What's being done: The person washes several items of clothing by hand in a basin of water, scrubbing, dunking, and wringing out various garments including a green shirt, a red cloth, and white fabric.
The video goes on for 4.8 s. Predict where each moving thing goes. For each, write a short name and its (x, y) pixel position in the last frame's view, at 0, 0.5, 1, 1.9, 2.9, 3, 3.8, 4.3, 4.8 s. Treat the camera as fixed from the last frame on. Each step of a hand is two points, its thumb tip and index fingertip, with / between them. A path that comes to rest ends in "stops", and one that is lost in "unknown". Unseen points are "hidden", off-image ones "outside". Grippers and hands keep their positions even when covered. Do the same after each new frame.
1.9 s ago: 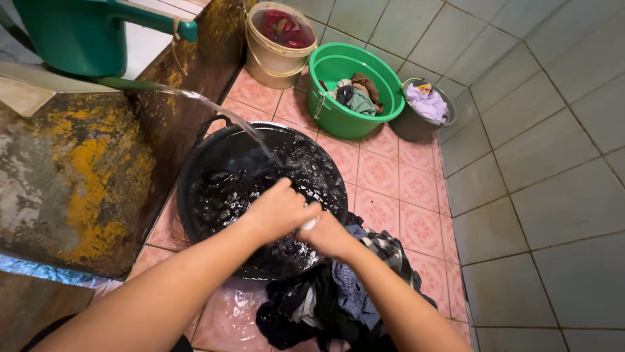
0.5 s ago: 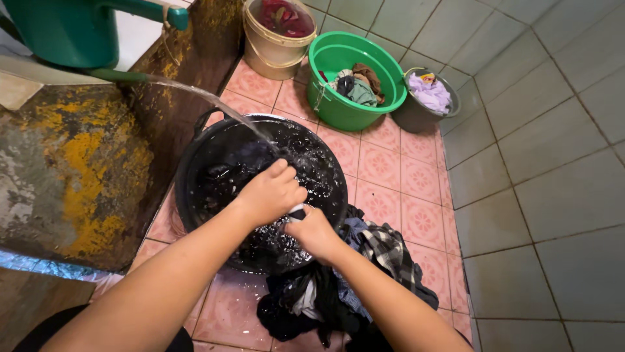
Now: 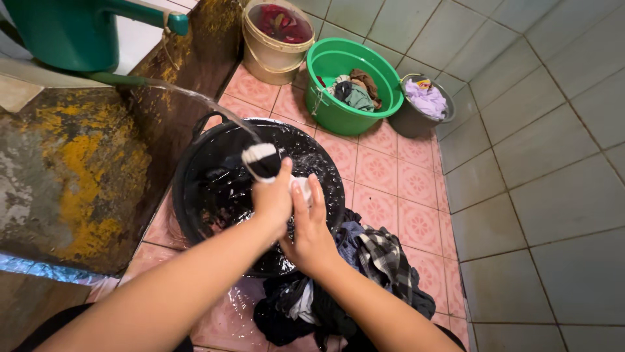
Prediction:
small black-and-white garment: (278, 174) (294, 190) (318, 200) (305, 211) (310, 245) (309, 250) (293, 202) (307, 203) (317, 209)
left hand: (291, 163)/(293, 174) (309, 188)/(279, 184) (331, 217)/(325, 191) (317, 211)/(320, 225) (314, 257)/(297, 257) (311, 258)/(294, 259) (294, 229)/(276, 184) (278, 232)/(272, 178) (317, 217)/(308, 192)
right hand: (282, 234)/(297, 186) (292, 209)/(297, 202) (291, 219)/(289, 206) (329, 200)/(325, 177) (314, 193)/(313, 217) (311, 197)/(309, 220) (289, 216)/(296, 191) (305, 209)/(313, 197) (332, 204)/(333, 201)

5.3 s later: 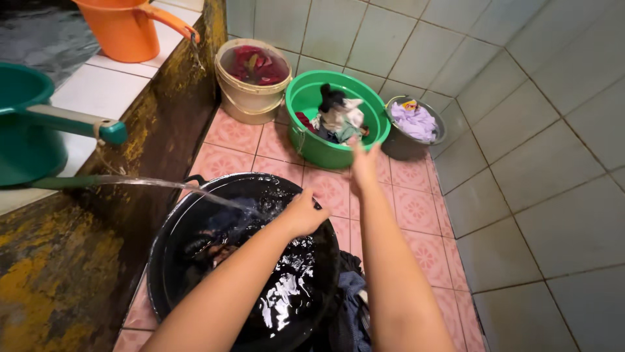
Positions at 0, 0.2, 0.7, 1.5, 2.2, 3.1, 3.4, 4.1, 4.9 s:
black garment: hidden hidden (265, 282) (245, 254) (251, 254) (220, 294) (238, 292) (229, 280) (258, 269)
left hand: (328, 211)/(316, 193) (312, 236)/(300, 222) (242, 302)/(245, 279) (222, 243)/(197, 217) (196, 243)/(190, 240) (206, 280)/(206, 253) (227, 285)/(218, 261) (187, 229)/(190, 227) (226, 289)/(244, 273)
right hand: (354, 140)/(370, 137) (316, 208)/(313, 209) (286, 293)/(289, 269) (323, 193)/(322, 186) (383, 194)/(382, 187) (251, 267)/(250, 267) (252, 257)/(250, 257) (293, 281)/(277, 273) (285, 280)/(280, 255)

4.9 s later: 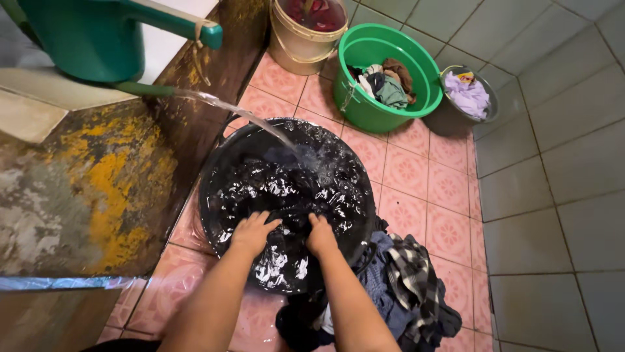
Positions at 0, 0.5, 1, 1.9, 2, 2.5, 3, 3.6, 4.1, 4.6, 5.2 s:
black garment: (291, 220) (299, 214) (326, 161) (290, 232) (295, 228) (312, 199) (330, 179) (326, 241) (324, 230) (345, 222) (332, 229)
left hand: (260, 233)/(278, 221) (257, 206)/(276, 207) (277, 135)/(295, 133) (261, 230)/(262, 230) (262, 218)/(271, 218) (319, 168)/(316, 156) (305, 196)/(316, 192) (342, 236)/(345, 241) (314, 252)/(312, 242) (345, 236)/(356, 249) (343, 259)/(319, 238)
right hand: (314, 235)/(312, 212) (337, 215)/(324, 206) (405, 146)/(395, 138) (316, 238)/(316, 238) (324, 224)/(318, 226) (324, 191)/(329, 177) (356, 174)/(356, 163) (352, 209)/(337, 208) (329, 204)/(342, 194) (366, 210)/(338, 194) (330, 204)/(336, 196)

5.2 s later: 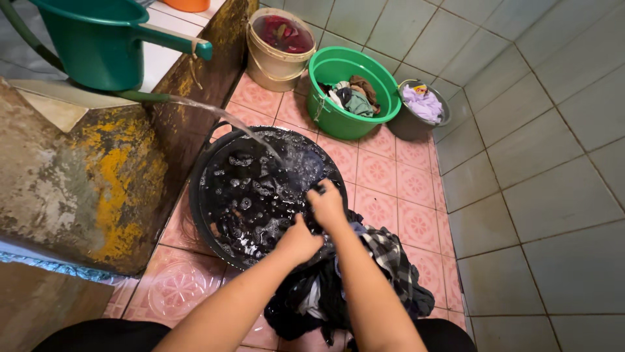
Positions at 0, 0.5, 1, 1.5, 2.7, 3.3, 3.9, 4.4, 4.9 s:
black garment: (314, 217) (327, 219) (344, 223) (304, 238) (305, 243) (331, 217) (332, 90) stops
black garment: hidden hidden hidden hidden hidden hidden hidden (291, 239) (306, 203)
left hand: (324, 236)/(303, 222) (330, 213)/(331, 240) (342, 226)/(347, 240) (322, 244)/(312, 237) (302, 258)/(294, 241) (302, 240)/(293, 214) (292, 228)/(282, 212) (281, 260)/(278, 233) (285, 224)/(284, 208)
right hand: (311, 192)/(316, 186) (347, 188)/(330, 184) (372, 176)/(358, 193) (299, 195)/(303, 202) (308, 211)/(310, 223) (343, 186)/(346, 188) (326, 202)/(326, 202) (291, 232)/(294, 224) (335, 169)/(336, 151)

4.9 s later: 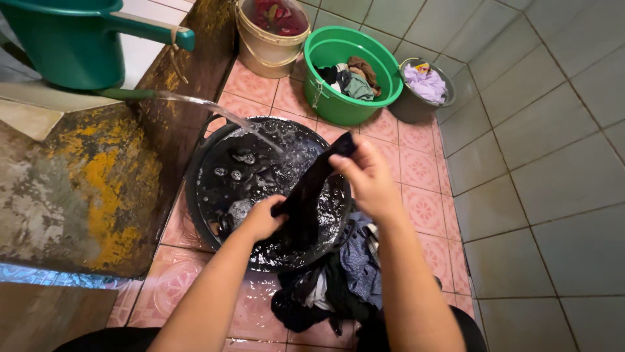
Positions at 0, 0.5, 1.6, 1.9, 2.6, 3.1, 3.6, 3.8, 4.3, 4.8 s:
black garment: (306, 196) (322, 174) (286, 185) (275, 194) (302, 210) (303, 209) (309, 196) (318, 201) (316, 207) (320, 202)
left hand: (286, 217)/(284, 200) (285, 168)/(276, 166) (298, 143)/(293, 125) (254, 137)/(248, 123) (292, 218)/(287, 206) (282, 195)/(287, 187) (266, 189)/(270, 184) (279, 219)/(281, 212) (292, 182)/(288, 183) (296, 204)/(294, 189)
right hand: (335, 160)/(336, 140) (418, 119)/(424, 114) (288, 229)/(286, 207) (314, 215)/(305, 204) (306, 210)/(305, 192) (334, 211)/(328, 205) (358, 186)/(357, 183) (350, 187)/(344, 171) (341, 194)/(338, 180) (361, 177)/(358, 169)

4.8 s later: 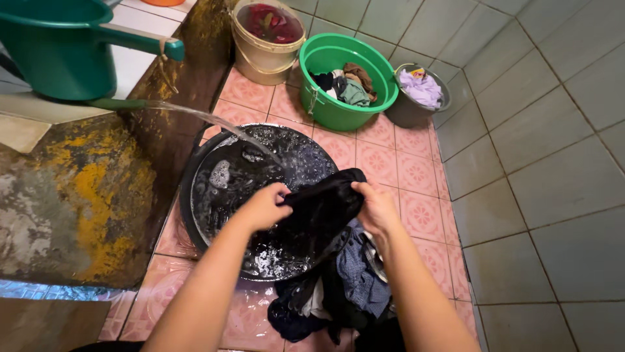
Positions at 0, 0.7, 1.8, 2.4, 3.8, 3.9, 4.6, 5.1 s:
black garment: (314, 210) (282, 223) (291, 186) (286, 186) (303, 220) (303, 222) (291, 232) (287, 233)
left hand: (290, 212)/(288, 197) (300, 182)/(296, 192) (177, 153)/(181, 142) (185, 144)/(174, 125) (288, 202)/(284, 193) (293, 194)/(289, 188) (254, 218)/(259, 203) (271, 228)/(279, 221)
right hand: (354, 184)/(351, 177) (297, 231)/(299, 205) (410, 168)/(405, 166) (406, 164)/(399, 162) (330, 199)/(337, 209) (325, 212)/(341, 223) (329, 205)/(325, 208) (311, 232)/(303, 213)

